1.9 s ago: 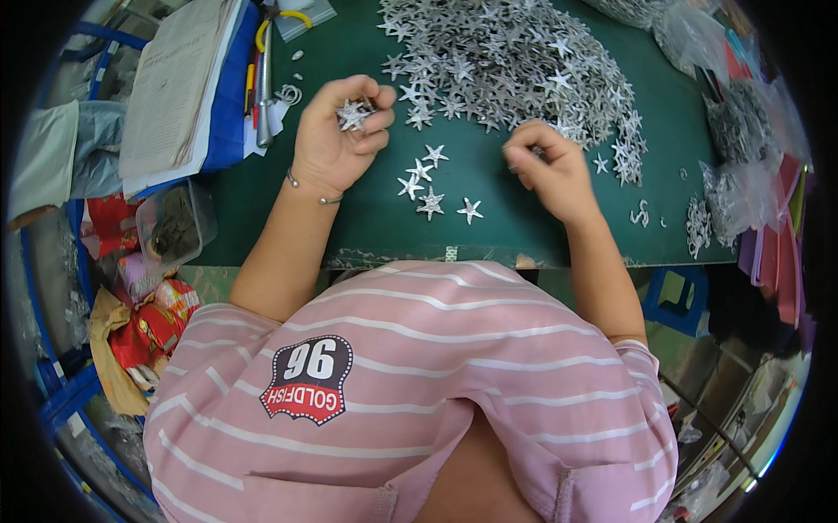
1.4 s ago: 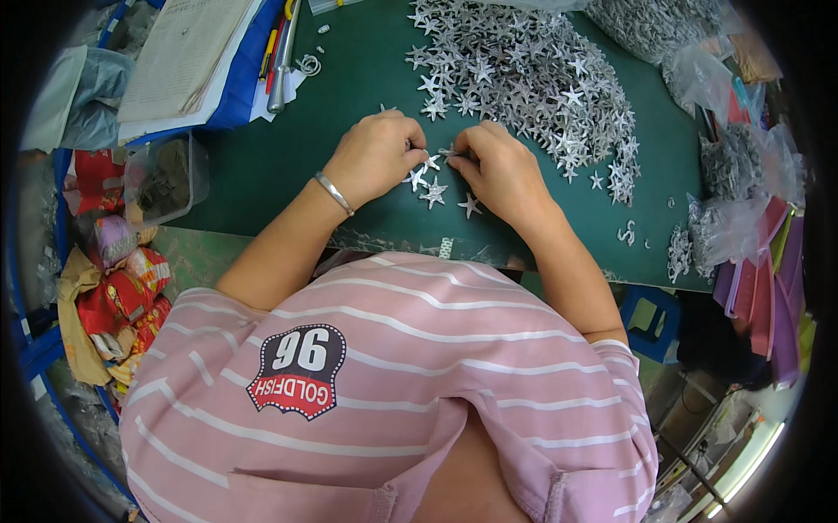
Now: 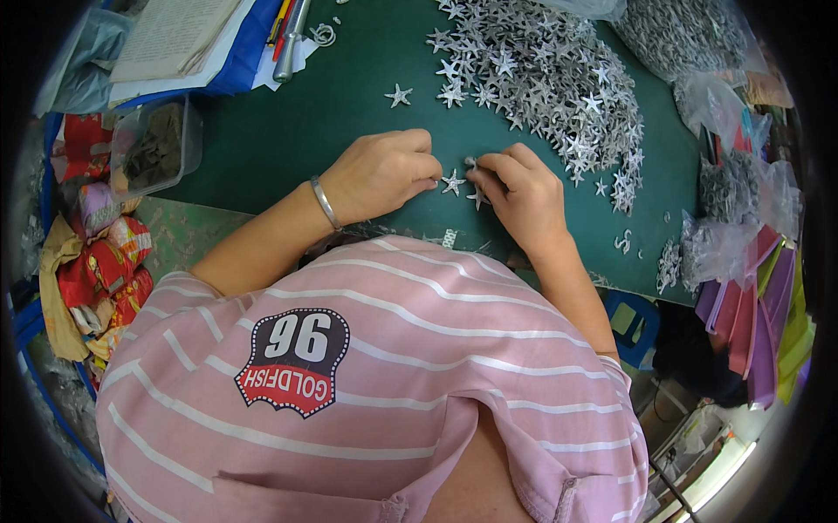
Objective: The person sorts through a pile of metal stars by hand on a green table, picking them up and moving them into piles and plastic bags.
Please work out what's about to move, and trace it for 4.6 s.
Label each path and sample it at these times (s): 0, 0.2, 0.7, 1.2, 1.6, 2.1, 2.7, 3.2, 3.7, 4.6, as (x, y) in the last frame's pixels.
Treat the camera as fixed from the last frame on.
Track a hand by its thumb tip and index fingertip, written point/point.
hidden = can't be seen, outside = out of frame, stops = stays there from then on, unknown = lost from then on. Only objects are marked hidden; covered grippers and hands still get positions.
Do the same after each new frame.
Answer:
handful of metal stars: hidden hidden hidden (423, 159) hidden hidden hidden (418, 150) (416, 124) (391, 139)
left hand: (428, 182)/(432, 172) (418, 162)/(413, 158) (451, 173)/(441, 164) (442, 170)/(442, 164) (450, 180)/(454, 160) (438, 142)/(435, 137) (468, 152)/(470, 140) (430, 155)/(432, 149) (430, 130)/(436, 123) (409, 147)/(410, 140)
right hand: (474, 178)/(483, 170) (487, 175)/(491, 164) (501, 168)/(501, 168) (481, 190)/(482, 181) (501, 197)/(499, 193) (470, 106)/(450, 88) (489, 166)/(486, 140) (497, 163)/(494, 152) (487, 170)/(493, 163) (513, 134)/(505, 133)

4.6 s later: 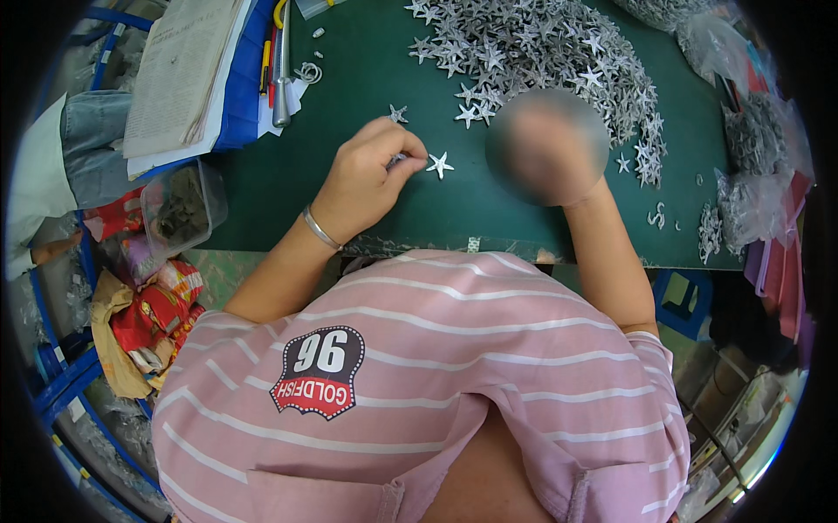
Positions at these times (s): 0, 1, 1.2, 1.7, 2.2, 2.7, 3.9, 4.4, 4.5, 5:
silver metal star: (397, 115) (410, 123) (428, 141) hidden hidden hidden hidden hidden hidden hidden
silver metal star: (440, 165) (440, 165) (440, 165) (487, 172) hidden hidden hidden hidden hidden hidden
handful of metal stars: (397, 160) (393, 122) (400, 127) (426, 152) (435, 139) hidden hidden hidden hidden hidden
handful of metal stars: hidden (558, 151) (547, 137) (533, 168) hidden hidden hidden hidden hidden hidden
left hand: (416, 163)/(415, 157) (407, 129)/(401, 115) (422, 154)/(420, 140) (442, 155)/(441, 151) (436, 106)/(454, 98) outside (477, 152)/(485, 138) (484, 158)/(492, 151) (471, 176)/(482, 173) (454, 208)/(462, 188)
right hand: (515, 129)/(508, 130) (548, 133)/(548, 127) (518, 146)/(518, 142) (507, 171)/(505, 167) (462, 154)/(454, 124) (530, 155)/(528, 136) (532, 166)/(530, 157) (527, 204)/(525, 200) (528, 200)/(529, 195) (558, 194)/(557, 197)

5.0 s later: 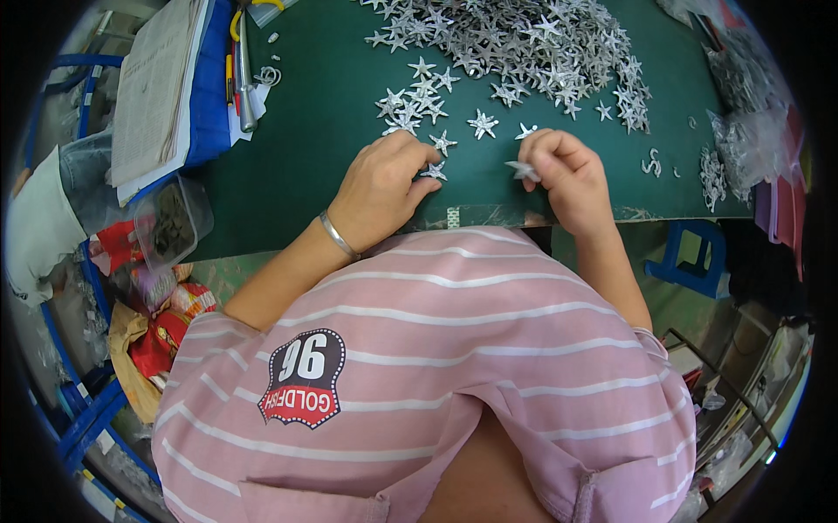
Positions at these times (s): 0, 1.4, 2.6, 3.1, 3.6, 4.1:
left hand: (429, 182)/(434, 160) (437, 192)/(437, 181) (446, 163)/(448, 152) (471, 193)/(475, 169) (468, 164)/(466, 165) (486, 169)/(485, 147)
right hand: (535, 150)/(534, 153) (501, 155)/(497, 144) (538, 128)/(540, 121) (532, 108)/(529, 98) (518, 116)/(518, 109) (518, 144)/(519, 138)

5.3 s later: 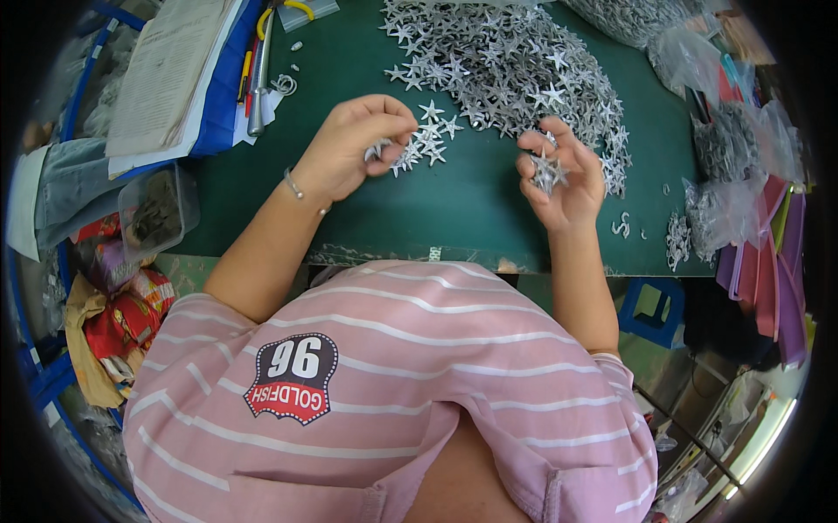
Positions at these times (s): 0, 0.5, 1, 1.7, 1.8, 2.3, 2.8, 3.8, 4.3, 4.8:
handful of metal stars: (377, 150) hidden hidden hidden hidden hidden (356, 98) (349, 106) hidden hidden
handful of metal stars: (546, 171) hidden hidden hidden hidden hidden (488, 161) (455, 158) (456, 172) (456, 187)
left hand: (414, 124)/(417, 126) (429, 136)/(423, 126) (445, 139)/(445, 127) (435, 120)/(435, 104) (431, 118)/(430, 106) (418, 124)/(424, 114) (353, 54)/(365, 74) (343, 65)/(364, 83) (400, 155)/(399, 130) (401, 144)/(405, 130)
right hand: (556, 137)/(544, 135) (466, 151)/(474, 141) (477, 166)/(477, 158) (448, 153)/(451, 137) (433, 159)/(439, 137) (467, 159)/(468, 151) (464, 164)/(472, 159) (438, 164)/(442, 146) (438, 172)/(441, 148) (442, 191)/(443, 171)

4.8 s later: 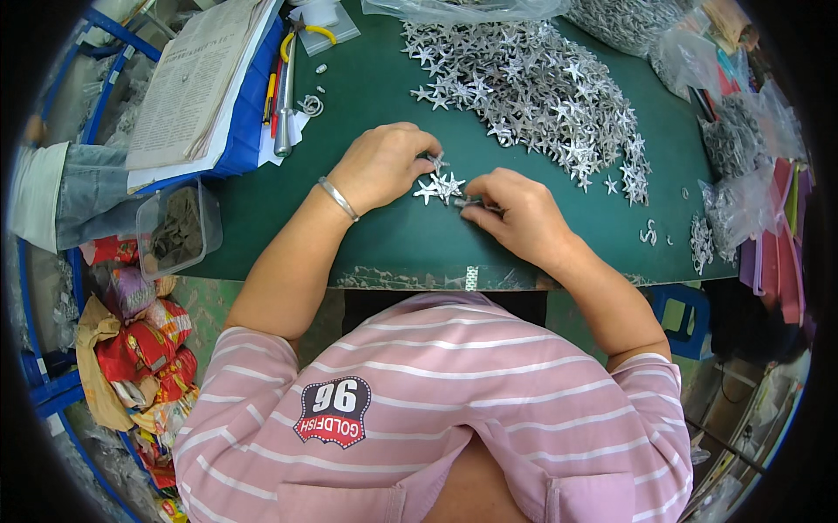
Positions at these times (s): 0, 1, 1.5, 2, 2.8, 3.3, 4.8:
handful of metal stars: hidden hidden hidden (410, 147) (406, 177) (389, 147) hidden
handful of metal stars: (487, 205) (513, 176) (525, 162) (530, 180) (531, 171) (532, 165) hidden
left hand: (429, 165)/(432, 151) (422, 163)/(425, 142) (415, 158)/(415, 146) (427, 155)/(419, 148) (414, 196)/(410, 184) (397, 101)/(413, 123) (446, 169)/(444, 155)
right hand: (473, 211)/(473, 190) (462, 196)/(461, 178) (493, 165)/(495, 157) (512, 153)/(513, 152) (492, 160)/(491, 154) (503, 130)/(496, 131) (498, 163)/(484, 141)

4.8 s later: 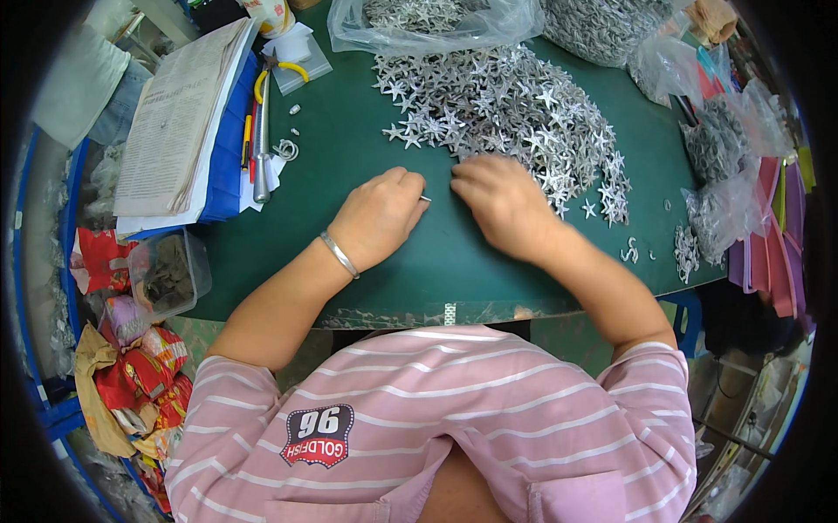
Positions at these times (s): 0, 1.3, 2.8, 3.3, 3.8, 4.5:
silver metal star: hidden (471, 223) (471, 223) (462, 247) hidden hidden
left hand: (419, 204)/(417, 192) (412, 134)/(404, 113) (449, 279)/(449, 272) (456, 262)/(455, 252) (392, 208)/(374, 230) (403, 197)/(393, 185)
right hand: (470, 196)/(455, 176) (602, 225)/(604, 215) (510, 234)/(511, 225) (501, 238)/(504, 229) (474, 204)/(475, 198) (479, 213)/(488, 204)

